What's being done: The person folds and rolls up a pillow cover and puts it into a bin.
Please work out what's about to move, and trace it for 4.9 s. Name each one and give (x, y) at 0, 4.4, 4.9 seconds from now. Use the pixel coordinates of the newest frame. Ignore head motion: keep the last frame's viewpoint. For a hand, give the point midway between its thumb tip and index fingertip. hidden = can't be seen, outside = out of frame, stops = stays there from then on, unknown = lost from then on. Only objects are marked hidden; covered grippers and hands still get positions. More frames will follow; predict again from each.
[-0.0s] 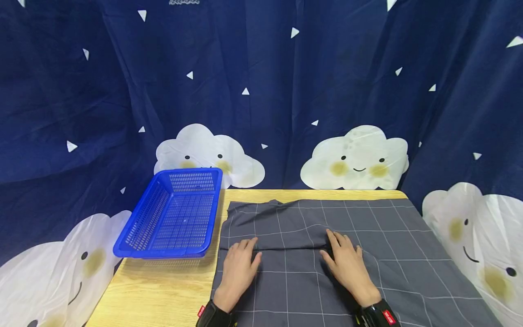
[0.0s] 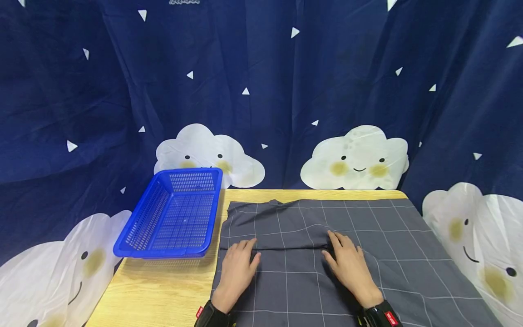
dark gray checked pillow cover: (343, 265) (355, 264) (349, 258)
left hand: (260, 246) (208, 254) (215, 235)

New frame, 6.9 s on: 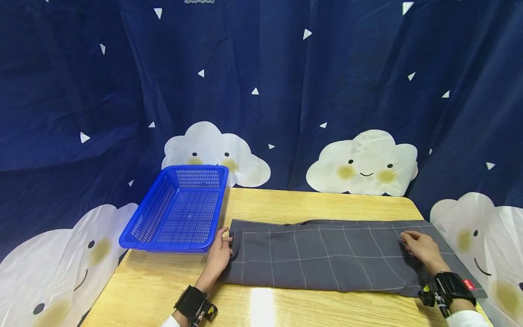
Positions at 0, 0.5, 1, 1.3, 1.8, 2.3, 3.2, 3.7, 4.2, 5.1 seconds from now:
dark gray checked pillow cover: (339, 256) (338, 260) (338, 259) (338, 257) (338, 258) (337, 258) (338, 256) (338, 255) (323, 246) (315, 242)
left hand: (229, 234) (231, 241) (237, 234) (233, 222) (241, 232) (240, 239) (256, 235) (249, 241) (243, 252) (250, 280)
right hand: (406, 232) (401, 233) (402, 235) (403, 235) (401, 236) (397, 241) (394, 245) (373, 259) (360, 237) (346, 213)

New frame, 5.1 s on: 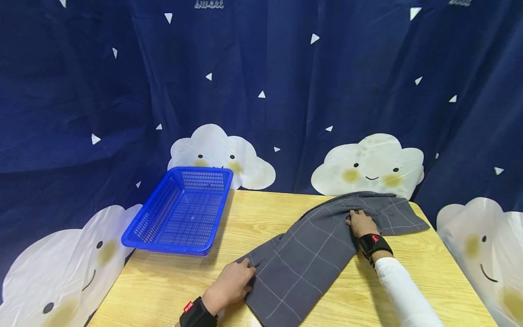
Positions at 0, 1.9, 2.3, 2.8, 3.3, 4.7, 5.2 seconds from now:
dark gray checked pillow cover: (320, 245) (333, 248) (333, 249) stops
left hand: (255, 282) (279, 295) (276, 290) (260, 288) (252, 291) (261, 284) (262, 284)

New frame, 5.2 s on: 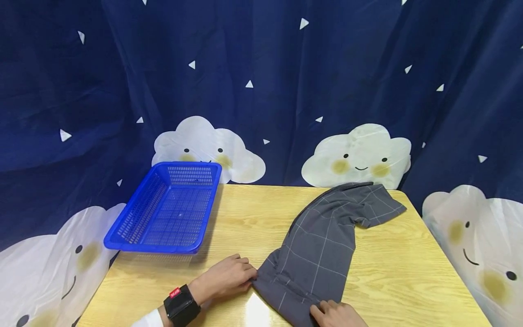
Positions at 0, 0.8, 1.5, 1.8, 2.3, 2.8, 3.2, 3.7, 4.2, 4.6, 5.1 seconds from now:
left hand: (254, 281) (252, 277) (260, 270) (264, 272) (267, 274) (272, 283) (269, 281) (268, 278) (275, 285) (284, 288) (286, 282)
right hand: outside outside (322, 312) (326, 317) (314, 317) (313, 319) (311, 320) (313, 311) (318, 302) (320, 303) (312, 305)

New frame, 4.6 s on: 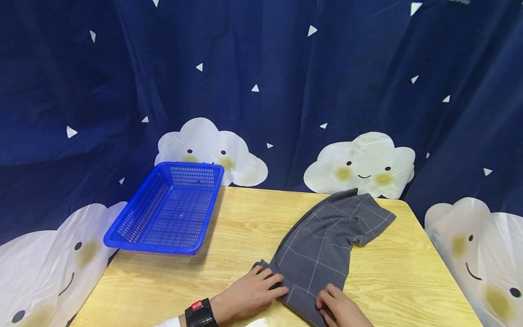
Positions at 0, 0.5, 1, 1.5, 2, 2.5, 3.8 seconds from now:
left hand: (283, 294) (285, 288) (284, 287) (287, 279) (291, 280) (291, 281) (301, 273)
right hand: (319, 311) (311, 312) (311, 307) (309, 310) (312, 302) (316, 294) (316, 295)

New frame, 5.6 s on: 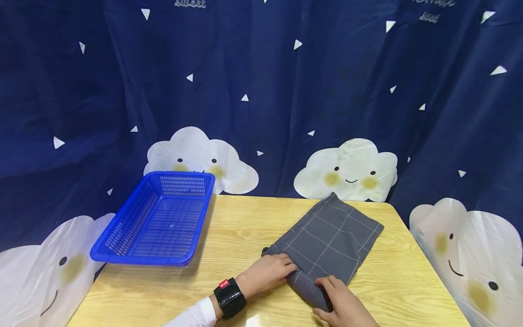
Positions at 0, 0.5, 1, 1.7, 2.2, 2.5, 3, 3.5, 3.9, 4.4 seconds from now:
dark gray checked pillow cover: (326, 248) (328, 248) (327, 254) (328, 255) (325, 256) (315, 254) (285, 253) (286, 252) stops
left hand: (294, 274) (291, 268) (294, 280) (297, 274) (286, 269) (281, 275) (273, 288) (276, 287) (275, 286) (273, 279)
right hand: (314, 295) (317, 291) (315, 294) (310, 299) (310, 295) (311, 294) (308, 289) (306, 283) (307, 276) (304, 282)

